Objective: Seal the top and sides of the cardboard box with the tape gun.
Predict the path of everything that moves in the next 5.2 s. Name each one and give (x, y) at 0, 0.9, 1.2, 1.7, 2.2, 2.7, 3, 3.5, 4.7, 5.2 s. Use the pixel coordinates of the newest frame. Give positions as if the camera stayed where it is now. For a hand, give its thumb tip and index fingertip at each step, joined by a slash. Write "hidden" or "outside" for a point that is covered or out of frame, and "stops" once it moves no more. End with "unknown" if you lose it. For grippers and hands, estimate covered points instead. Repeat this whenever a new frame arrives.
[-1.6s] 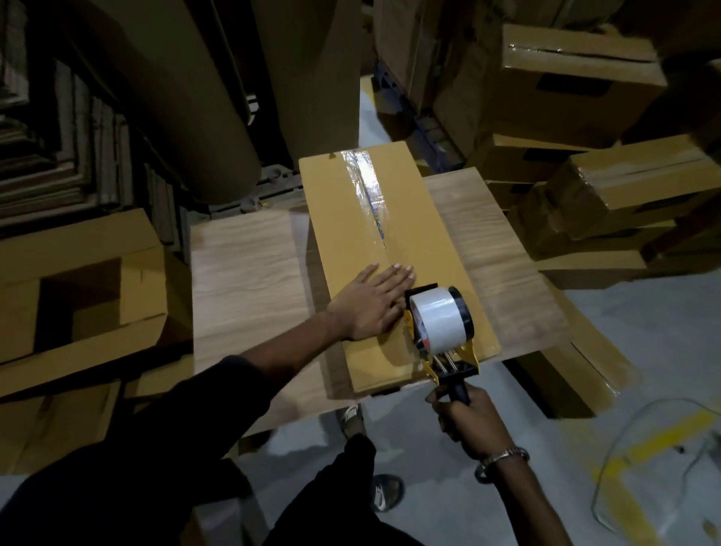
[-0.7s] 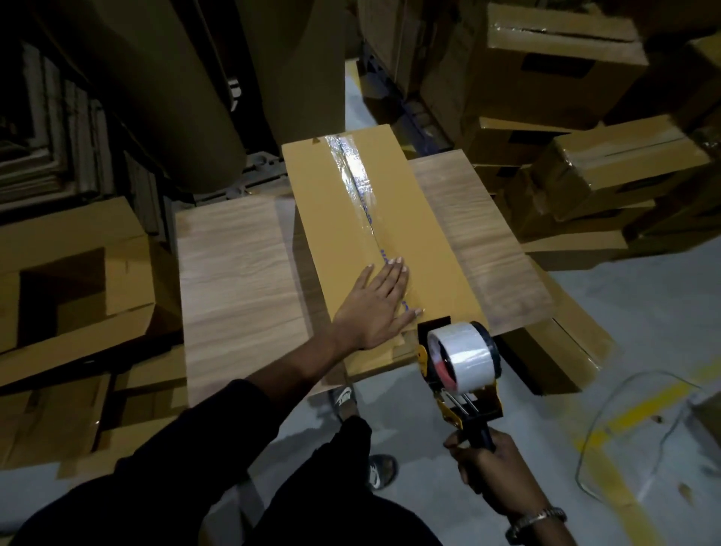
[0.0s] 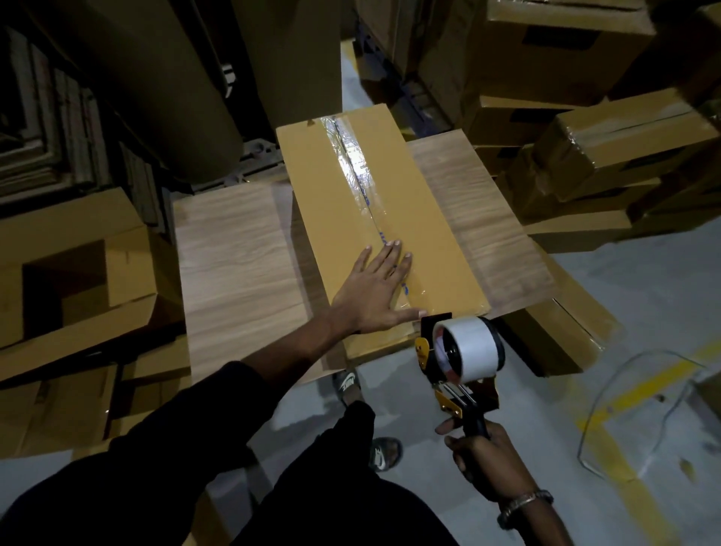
long taped cardboard box: (377, 227) (376, 228) (374, 225) (364, 222) (368, 228) (381, 237) (399, 232) (440, 227) (438, 218) (438, 218)
yellow and black tape gun: (462, 366) (461, 366) (434, 412) (476, 431) (540, 346) (483, 247) (497, 261) (497, 307) (404, 231) (378, 236)
left hand: (424, 311)/(407, 253) (426, 309)/(408, 254) (426, 307)/(411, 254) (418, 347)/(431, 307) (409, 357)/(433, 328) (414, 338)/(329, 303) (410, 354)/(334, 284) (359, 301)/(343, 224) (337, 230)/(357, 235) (320, 260)/(326, 252)
right hand: (450, 443)/(443, 437) (437, 447)/(415, 427) (410, 482)/(391, 462) (418, 488)/(413, 461) (485, 397)/(481, 382) (468, 302)/(470, 301) (474, 317)/(478, 319) (446, 332)/(448, 332) (379, 299)/(387, 312) (385, 305)/(398, 318)

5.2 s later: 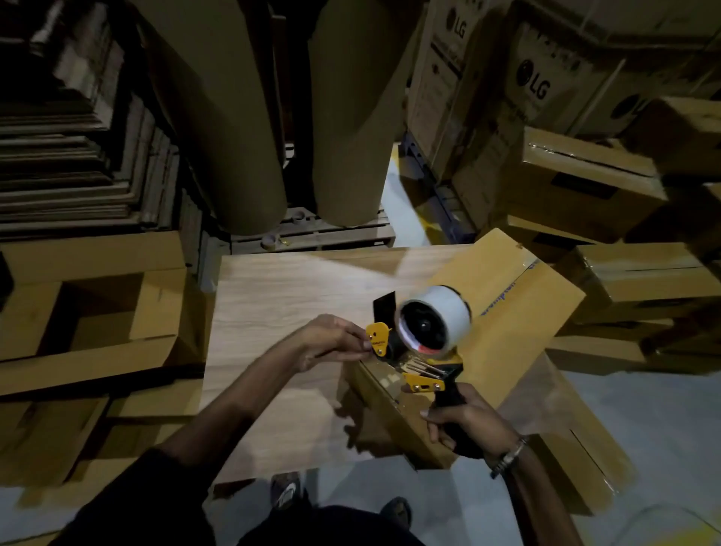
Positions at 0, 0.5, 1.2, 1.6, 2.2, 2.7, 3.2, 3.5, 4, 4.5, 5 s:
long taped cardboard box: (479, 334) (479, 334) (479, 334) (479, 334) (479, 334) (479, 334) (470, 334) (469, 329) (470, 333) (485, 336) (487, 347)
yellow and black tape gun: (422, 343) (378, 337) (392, 340) (385, 339) (382, 339) (383, 338) (384, 354) (409, 388) (412, 391) (423, 399) (447, 426)
left hand: (361, 351)/(369, 345) (327, 346)/(342, 340) (335, 319)/(339, 334) (340, 342)/(340, 337) (336, 350)/(348, 345) (342, 345)/(346, 343) (350, 350)/(351, 348) (350, 347)/(356, 342) (356, 361)/(361, 342) (390, 380)/(385, 357) (371, 376)/(379, 350)
right hand: (419, 413)/(430, 430) (387, 402)/(384, 400) (387, 402)/(379, 394) (383, 403)/(387, 412) (386, 405)/(379, 401) (387, 404)/(380, 399) (395, 417)/(394, 412) (425, 456)/(427, 454) (420, 456)/(424, 451) (451, 478)/(446, 474) (473, 500)/(471, 498)

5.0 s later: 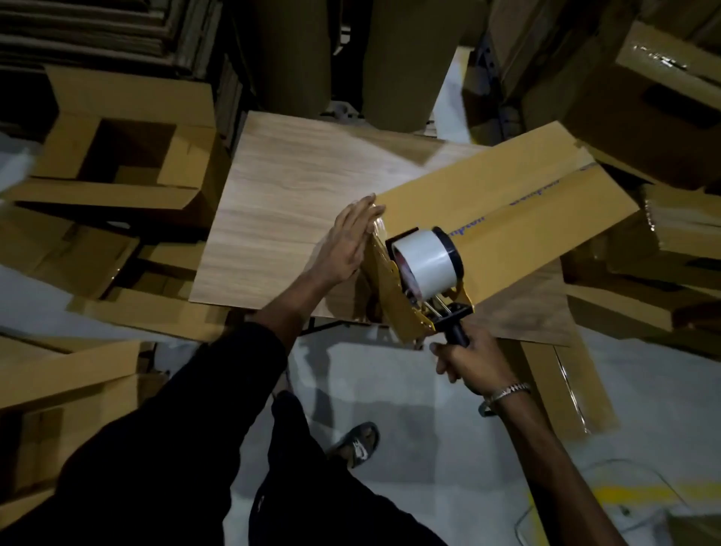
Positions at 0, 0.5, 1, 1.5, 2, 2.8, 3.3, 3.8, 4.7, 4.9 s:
long taped cardboard box: (496, 220) (493, 221) (490, 221) (493, 223) (491, 225) (493, 224) (492, 223) (475, 217) (447, 217) (447, 217)
yellow and black tape gun: (429, 279) (440, 293) (463, 331) (468, 349) (471, 363) (546, 317) (599, 262) (668, 152) (704, 160) (707, 168)
left hand: (367, 226)/(380, 203) (389, 278)/(396, 240) (391, 272)/(399, 242) (403, 310)/(423, 273) (411, 301)/(423, 272) (449, 342)/(419, 302) (437, 299)/(391, 279) (410, 253)/(376, 239) (551, 173)/(553, 198) (611, 134)/(620, 191)
right hand: (435, 347)/(434, 344) (436, 357)/(428, 352) (461, 392)/(450, 380) (470, 409)/(465, 400) (450, 440)/(438, 427) (498, 368)/(492, 357) (547, 323)/(536, 308) (610, 204)/(599, 192) (637, 208)/(619, 196) (652, 217)/(632, 209)

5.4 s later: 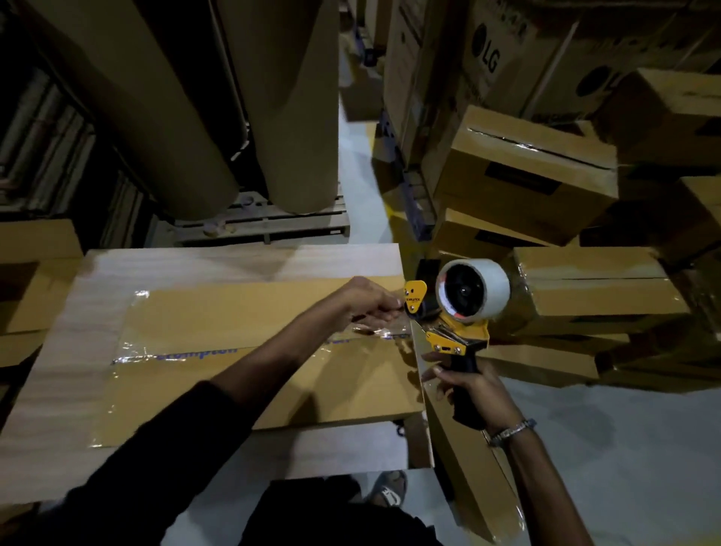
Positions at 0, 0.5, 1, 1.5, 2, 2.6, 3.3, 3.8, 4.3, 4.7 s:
yellow and black tape gun: (456, 310) (429, 269) (430, 277) (431, 303) (435, 324) (441, 374) (448, 396) (455, 421) (452, 444) (420, 508)
left hand: (397, 308)/(396, 312) (392, 270)/(394, 270) (389, 281)/(402, 283) (387, 280)/(401, 278) (404, 278)/(403, 278) (404, 318)/(410, 318) (414, 348)/(418, 348) (408, 363)/(418, 367) (418, 393)/(420, 386) (425, 395)/(423, 384)
right hand: (437, 372)/(427, 360) (401, 319)/(399, 317) (400, 326)/(397, 324) (408, 357)/(406, 351) (408, 386)/(406, 376) (405, 428)/(408, 427) (420, 471)/(413, 473) (430, 508)/(427, 507) (431, 538)/(424, 539) outside

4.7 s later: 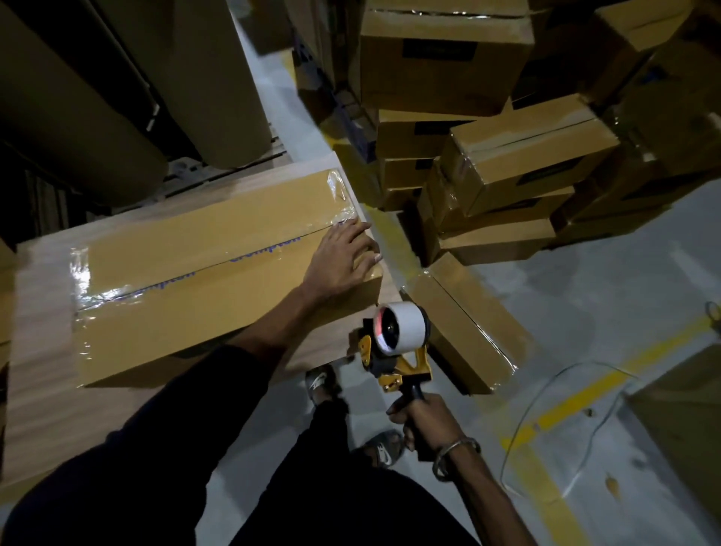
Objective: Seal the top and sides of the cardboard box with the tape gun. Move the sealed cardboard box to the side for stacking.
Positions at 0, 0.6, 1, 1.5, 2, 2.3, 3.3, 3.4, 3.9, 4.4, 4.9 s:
long taped cardboard box: (220, 276) (220, 273) (229, 272) (229, 272) (229, 272) (229, 272) (230, 271) (237, 271) (247, 271) (234, 273) (242, 268)
yellow and black tape gun: (398, 349) (441, 312) (414, 277) (86, 314) outside (41, 356) (51, 364) stops
left hand: (377, 255)/(376, 251) (389, 278)/(375, 266) (334, 358)/(348, 334) (44, 383)/(56, 367) outside/(9, 410) (32, 447)/(41, 424) (108, 268)/(107, 249) (128, 242)/(122, 228) (131, 228)/(96, 232) (115, 323)/(73, 328) (112, 322)/(76, 329)
right hand: (401, 413)/(397, 422) (422, 383)/(423, 382) (387, 350)/(387, 355) (88, 369)/(113, 373) outside/(19, 377) (38, 390)/(74, 373) (142, 246)/(151, 237) (175, 217)/(189, 202) (304, 181)/(322, 164) (332, 236)/(358, 214) (185, 279)/(207, 246)

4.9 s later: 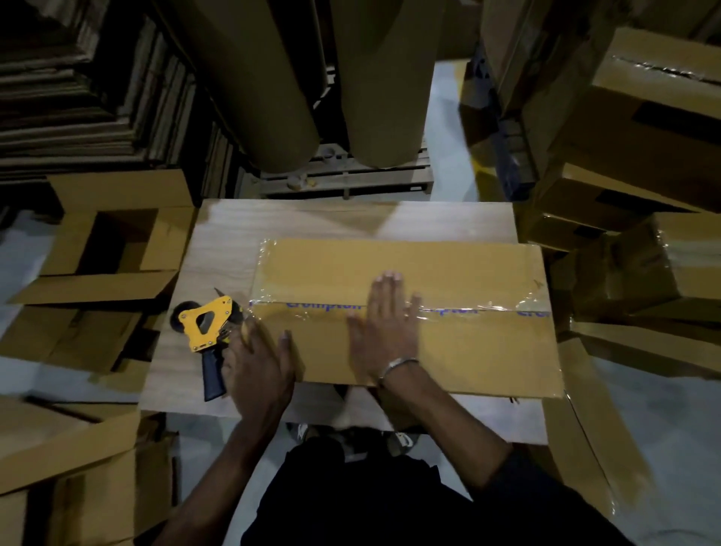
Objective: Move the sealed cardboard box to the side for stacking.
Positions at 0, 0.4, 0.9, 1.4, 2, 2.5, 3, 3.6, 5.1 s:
long taped cardboard box: (400, 313) (401, 314) (392, 312) (538, 364) outside (624, 422) (602, 418) (648, 427) hidden
left hand: (283, 332)/(249, 323) (267, 345)/(252, 321) (267, 298)/(262, 289) (440, 311)/(416, 270) outside (614, 360)/(606, 333) (597, 364)/(605, 344) (635, 413)/(631, 382) (88, 520)/(93, 505)
right hand: (354, 313)/(380, 283) (260, 323)/(265, 298) (526, 326)/(546, 338) outside outside (675, 517)/(681, 540) (640, 512)/(656, 529) (666, 500)/(674, 504) (144, 472)/(151, 459)

